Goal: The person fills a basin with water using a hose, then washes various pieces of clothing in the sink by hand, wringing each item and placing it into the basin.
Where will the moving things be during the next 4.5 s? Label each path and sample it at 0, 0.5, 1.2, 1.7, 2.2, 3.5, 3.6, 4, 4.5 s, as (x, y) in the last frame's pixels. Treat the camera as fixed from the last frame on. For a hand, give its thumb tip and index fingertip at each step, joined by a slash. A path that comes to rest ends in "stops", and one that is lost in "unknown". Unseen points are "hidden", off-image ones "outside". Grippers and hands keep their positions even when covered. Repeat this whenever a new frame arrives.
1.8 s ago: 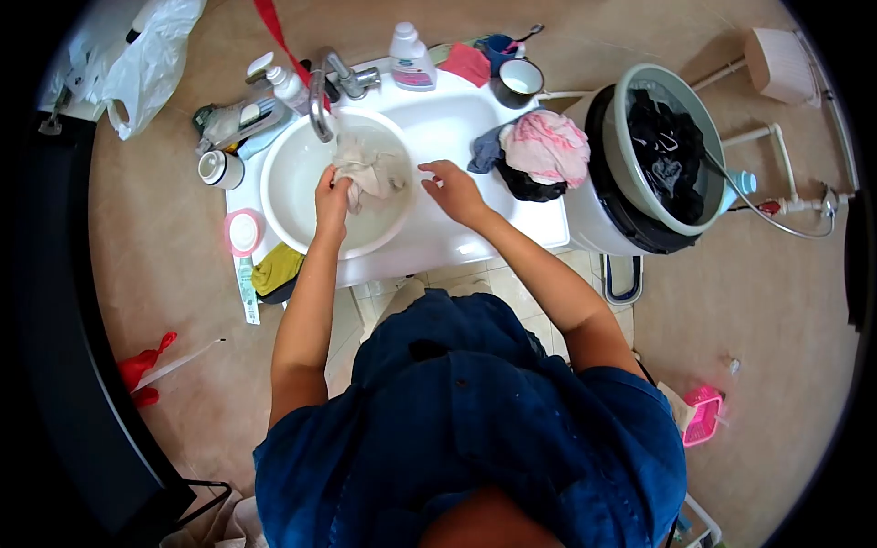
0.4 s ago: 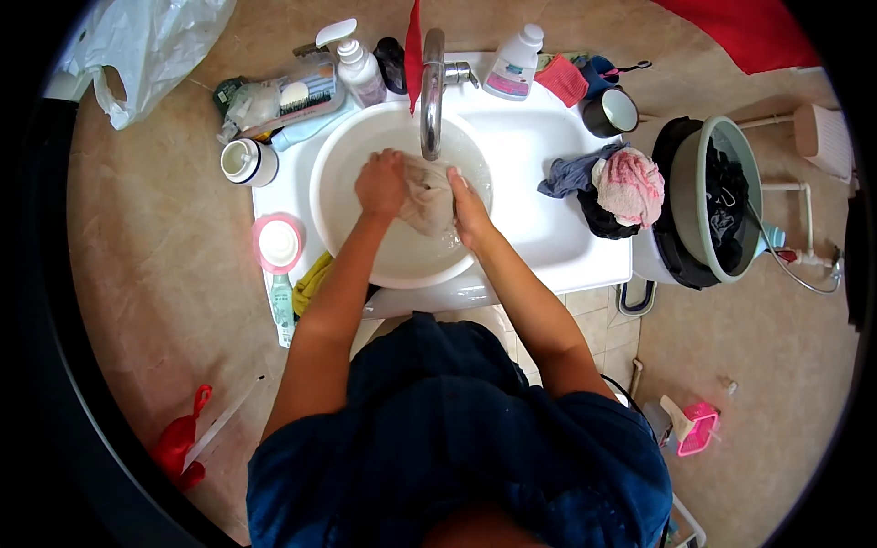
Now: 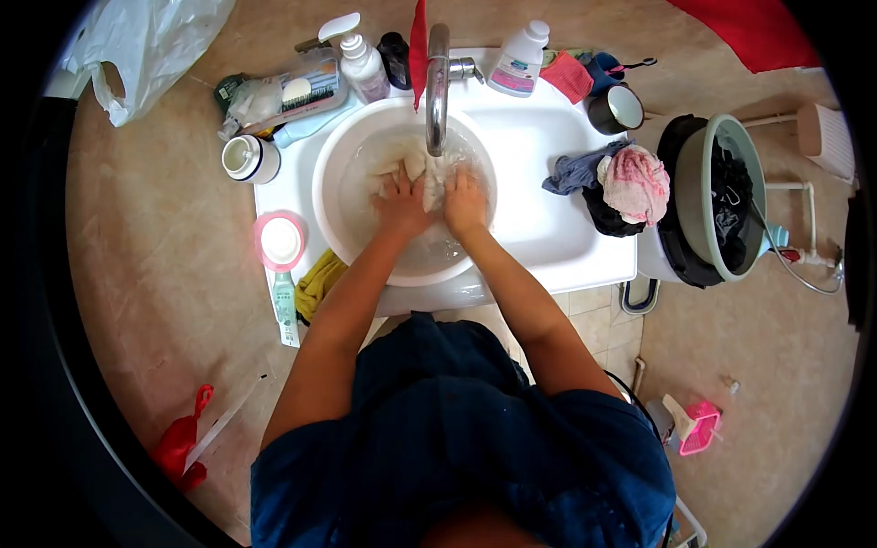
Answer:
beige garment: (418, 170) (447, 180) (420, 171) (446, 181) (416, 178) (433, 211) (453, 192) (479, 195) (455, 193)
left hand: (427, 211)/(419, 177) (493, 195)/(482, 191) (397, 190)/(392, 155) (474, 219)/(472, 202) (376, 171)/(364, 160) (423, 187)/(442, 184) (432, 192)/(444, 186) (473, 194)/(493, 187) (513, 234)/(464, 205)
right hand: (445, 193)/(451, 173) (480, 170)/(439, 163) (449, 194)/(454, 164) (460, 166)/(434, 163) (466, 170)/(476, 170) (461, 251)/(440, 214) (496, 192)/(485, 163) (508, 165)/(470, 163) (471, 183)/(474, 176)

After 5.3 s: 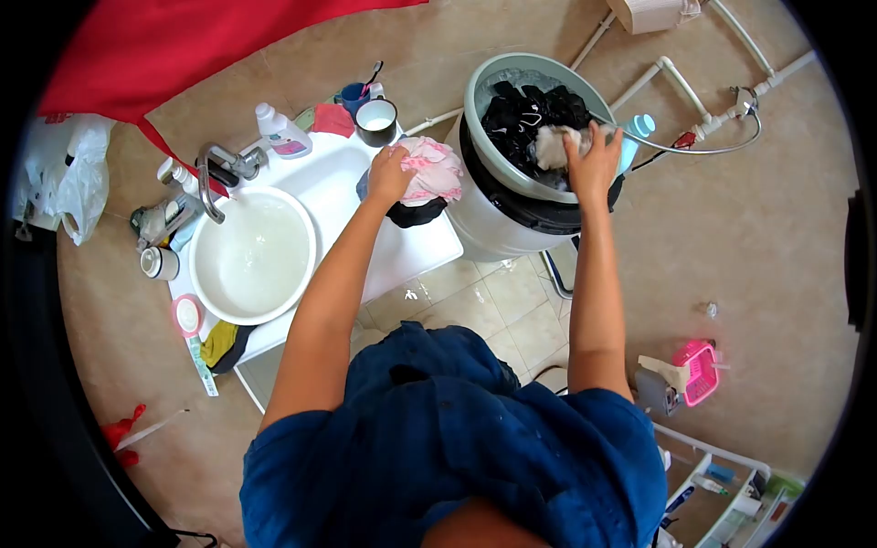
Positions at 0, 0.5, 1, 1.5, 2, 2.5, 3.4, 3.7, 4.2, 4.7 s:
beige garment: (558, 145) (581, 155) stops
pink and white garment: (430, 169) (377, 161) (269, 253) (271, 249) (283, 249) (275, 239) (262, 253) (246, 237) (271, 247) (277, 240)
left hand: (411, 167)/(404, 147) (324, 145)/(320, 140) (254, 265)/(240, 247) (270, 260)/(262, 248) (256, 235)/(257, 236) (253, 249)/(237, 236) (233, 234)/(234, 247) (190, 260)/(188, 269) (265, 261)/(256, 244) (271, 238)/(272, 242)
right hand: (565, 137)/(591, 120) (416, 188)/(426, 157) (285, 239)/(281, 226) (283, 256)/(284, 252) (265, 223)/(251, 231) (280, 253)/(274, 235) (257, 229)/(251, 231) (282, 208)/(283, 214) (275, 259)/(272, 242) (273, 229)/(257, 235)

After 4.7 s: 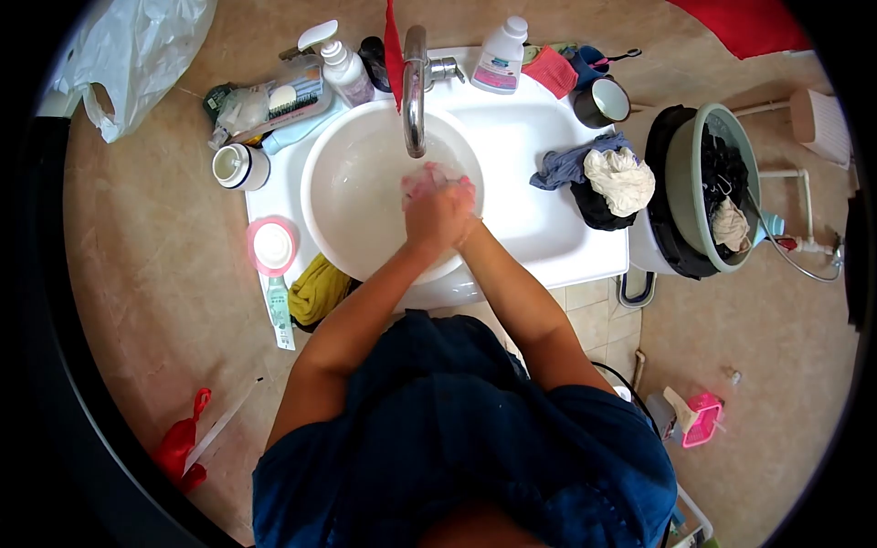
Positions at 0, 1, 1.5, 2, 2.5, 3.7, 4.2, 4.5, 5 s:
pink and white garment: (436, 182) (409, 178) (390, 195) (439, 197) (441, 209) (731, 204) stops
white garment with small print: (619, 181) (619, 181) (619, 181) (619, 181) (619, 181) (634, 185) (653, 179) (568, 175) (398, 176)
left hand: (457, 191)/(448, 191) (394, 220)/(388, 195) (377, 178)/(400, 188) (403, 191)/(421, 180) (438, 206)/(435, 198) (625, 207)/(639, 172) (659, 195)/(655, 176) (585, 180)/(576, 160) (390, 207)/(366, 175)
right hand: (447, 173)/(424, 173) (422, 196)/(419, 173) (383, 233)/(375, 206) (462, 173)/(449, 164) (439, 168)/(439, 164) (731, 233)/(744, 222) (692, 251)/(707, 237) (618, 241)/(628, 220) (452, 222)/(438, 197)

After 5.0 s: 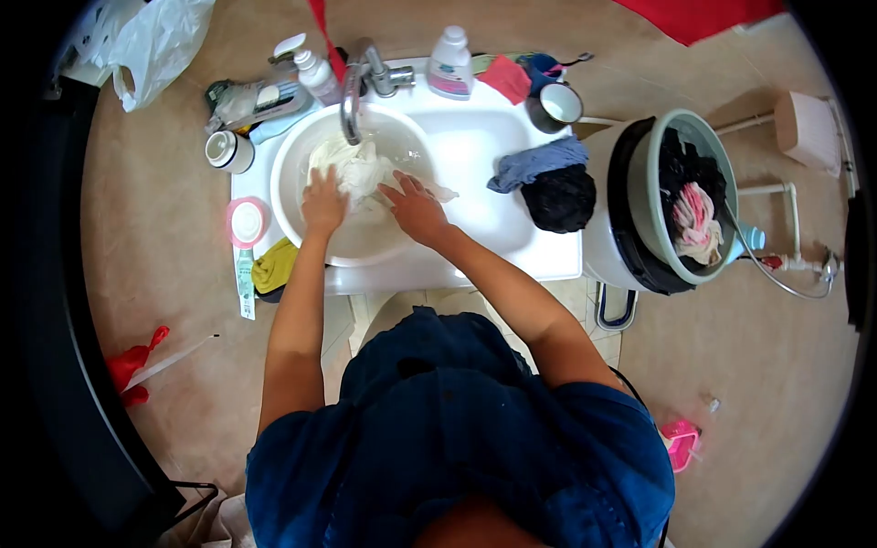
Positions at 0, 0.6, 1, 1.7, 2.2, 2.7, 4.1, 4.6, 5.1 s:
white garment with small print: (359, 170) (363, 174) (393, 181) (372, 183) (380, 200) (362, 188) (311, 162) (319, 161) (365, 178)
left hand: (349, 197)/(330, 167) (361, 183)/(360, 173) (388, 178)/(379, 186) (361, 216)/(361, 179) (380, 181)/(380, 176) (335, 157)/(329, 154) (233, 142)/(243, 128) (237, 121)/(243, 101) (349, 219)/(342, 180)
right hand: (396, 210)/(385, 188) (380, 177)/(377, 172) (389, 148)/(364, 156) (381, 196)/(370, 169) (395, 165)/(382, 165) (375, 161)/(380, 156) (357, 138)/(360, 124) (352, 131)/(361, 114) (383, 203)/(376, 176)

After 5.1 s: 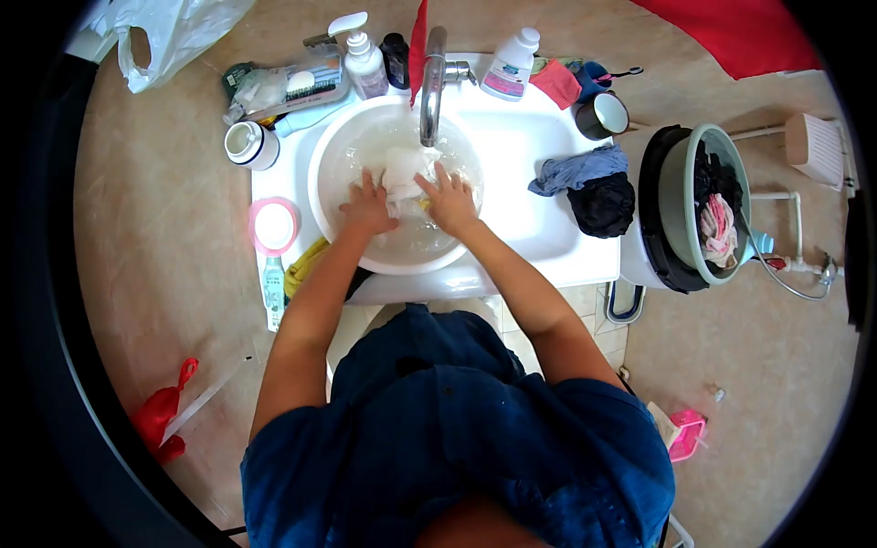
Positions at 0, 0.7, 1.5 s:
white garment with small print: (408, 178) (445, 184) (408, 177)
left hand: (393, 222)/(383, 180) (468, 206)/(468, 190) (398, 197)/(392, 149)
right hand: (430, 205)/(423, 177) (448, 153)/(414, 155) (433, 188)/(435, 147)

